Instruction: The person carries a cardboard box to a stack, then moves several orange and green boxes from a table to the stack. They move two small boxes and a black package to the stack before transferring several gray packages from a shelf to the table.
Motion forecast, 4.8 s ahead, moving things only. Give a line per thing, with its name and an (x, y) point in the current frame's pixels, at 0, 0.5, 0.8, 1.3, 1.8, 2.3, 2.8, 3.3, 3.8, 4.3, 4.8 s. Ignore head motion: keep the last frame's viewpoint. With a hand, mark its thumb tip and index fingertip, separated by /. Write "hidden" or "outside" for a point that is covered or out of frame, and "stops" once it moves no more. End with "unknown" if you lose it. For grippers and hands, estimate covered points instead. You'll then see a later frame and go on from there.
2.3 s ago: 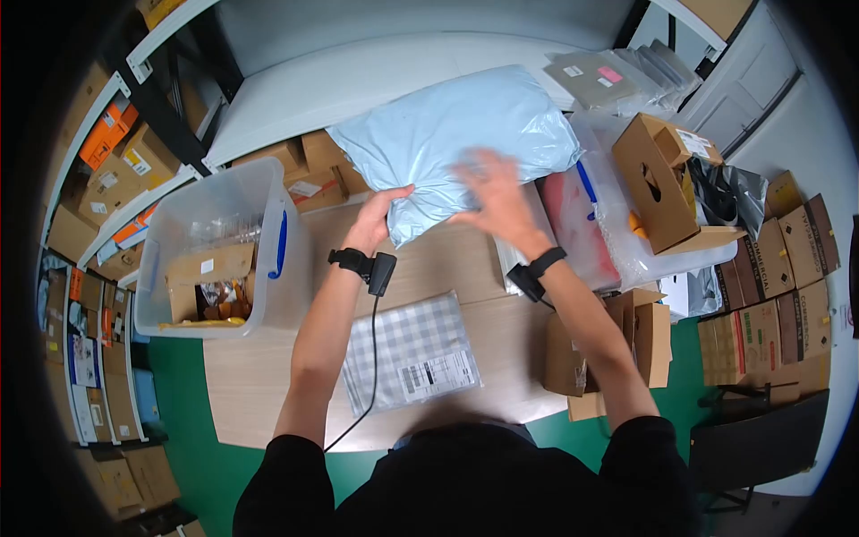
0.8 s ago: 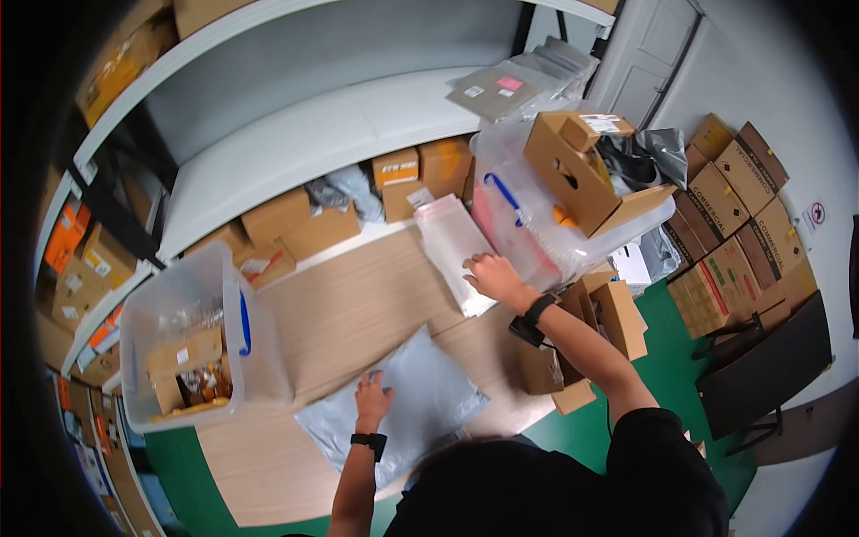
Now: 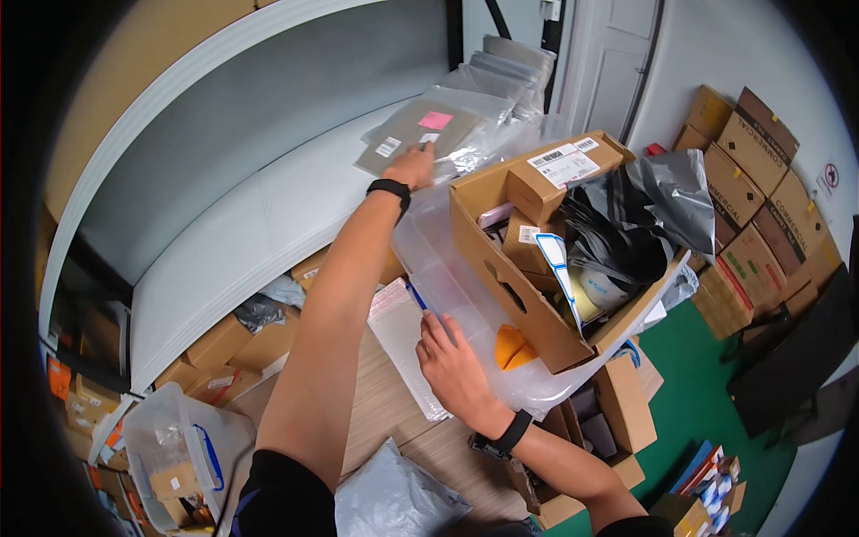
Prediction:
light blue poly mailer: (393, 499) (393, 499) (393, 499) (393, 499) (393, 499) (393, 499) (393, 499) (393, 499) (396, 518) outside outside
small gray package with pink sticker: (419, 140) (300, 261) (339, 489) (345, 512) (350, 506) (348, 530) hidden hidden hidden hidden hidden
large gray package with marked shipping label: (472, 107) (472, 107) (472, 107) (411, 149) (407, 140) (256, 356) outside outside outside outside outside
left hand: (438, 182)/(429, 140) (263, 316)/(274, 285) (337, 532)/(338, 513) outside outside/(359, 535) outside outside outside outside outside outside
right hand: (433, 360)/(432, 340) (419, 374)/(420, 356) (403, 378)/(405, 361) (394, 197)/(392, 179) (383, 165)/(383, 166) (241, 394)/(243, 393) outside (400, 525)/(419, 508) (406, 534)/(434, 499) outside outside

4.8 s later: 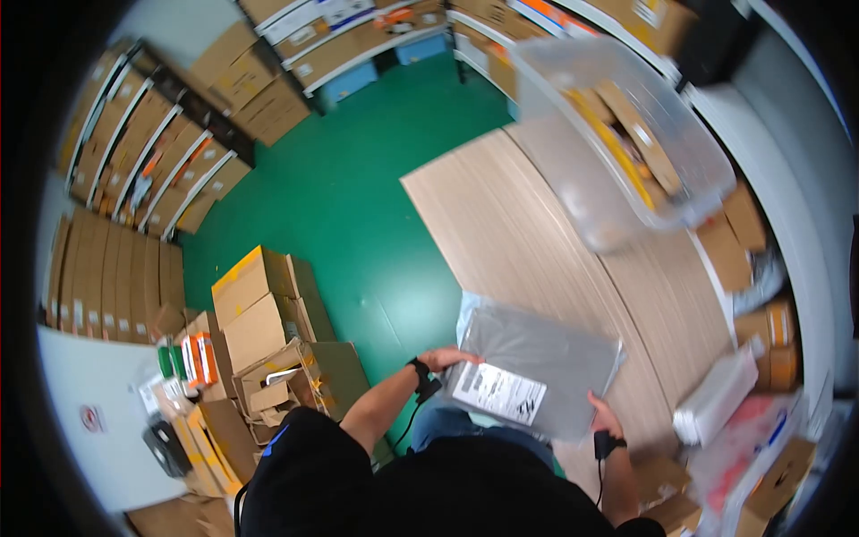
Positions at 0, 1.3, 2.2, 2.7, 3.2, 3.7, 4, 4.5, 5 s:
light blue poly mailer: (526, 369) (319, 247) (233, 239) (212, 277) (191, 326) (202, 363) (200, 354) (200, 354) hidden
large gray package with marked shipping label: (534, 369) (242, 222) (183, 215) (165, 261) (151, 315) (167, 360) (170, 358) (166, 342) hidden
left hand: (478, 361)/(480, 366) (241, 255)/(248, 259) (185, 230)/(191, 237) (171, 263)/(176, 269) (160, 309)/(166, 313) (176, 350)/(181, 352) (174, 321)/(179, 323) (180, 248)/(185, 247) (197, 204)/(197, 205)
right hand: (589, 390)/(575, 390) (261, 189)/(269, 195) (189, 198)/(195, 201) (163, 249)/(168, 252) (144, 310)/(149, 312) (161, 355)/(160, 363) (167, 352)/(166, 362) (168, 332)/(168, 332) (192, 290)/(192, 290)

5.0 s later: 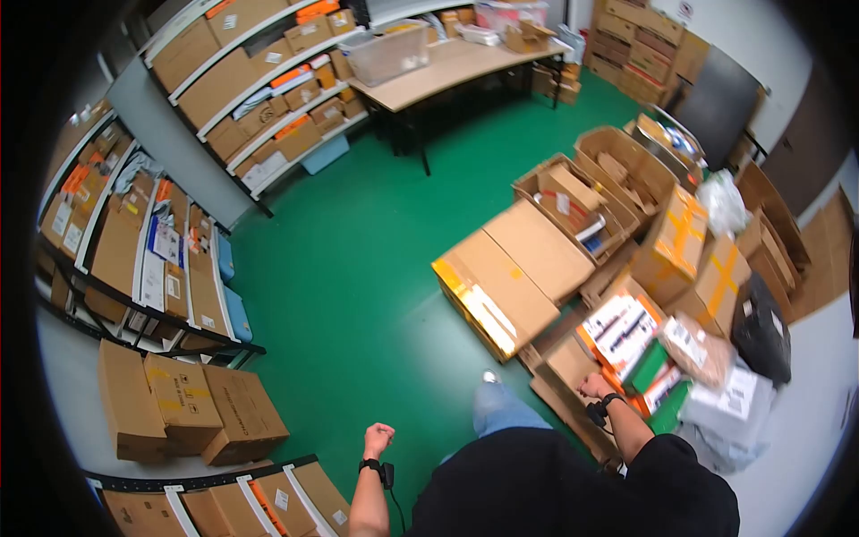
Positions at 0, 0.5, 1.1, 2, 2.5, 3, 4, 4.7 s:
left hand: (390, 434)/(392, 432) (344, 378)/(348, 382) (320, 212)/(322, 213) (414, 78)/(412, 78) (457, 60)/(452, 56) (481, 44)/(471, 38) stops
right hand: (581, 387)/(579, 391) (476, 241)/(483, 244) (456, 167)/(455, 171) (494, 99)/(497, 102) (517, 61)/(519, 63) outside outside outside

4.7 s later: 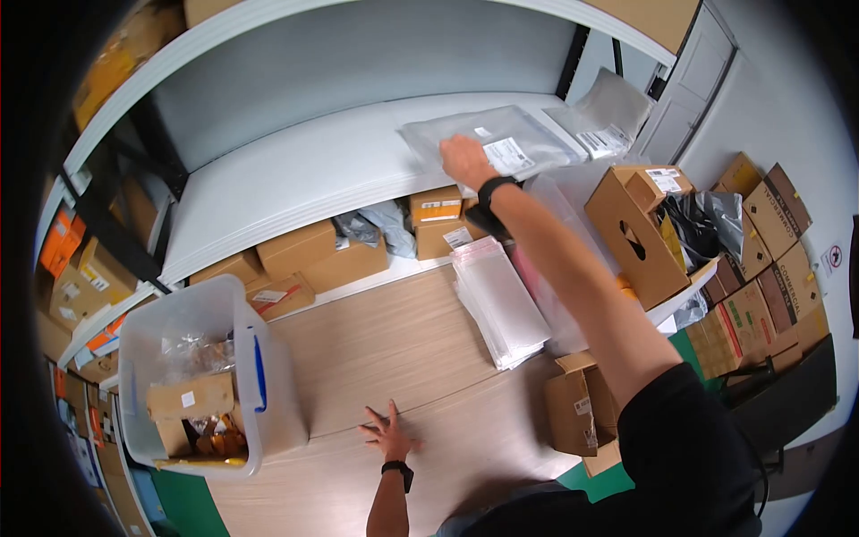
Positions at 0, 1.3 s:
pale gray zip bag package with label: (490, 145) (408, 430)
left hand: (425, 447)/(392, 403) (371, 476)/(376, 471)
right hand: (448, 158)/(449, 156) (415, 487)/(412, 483)

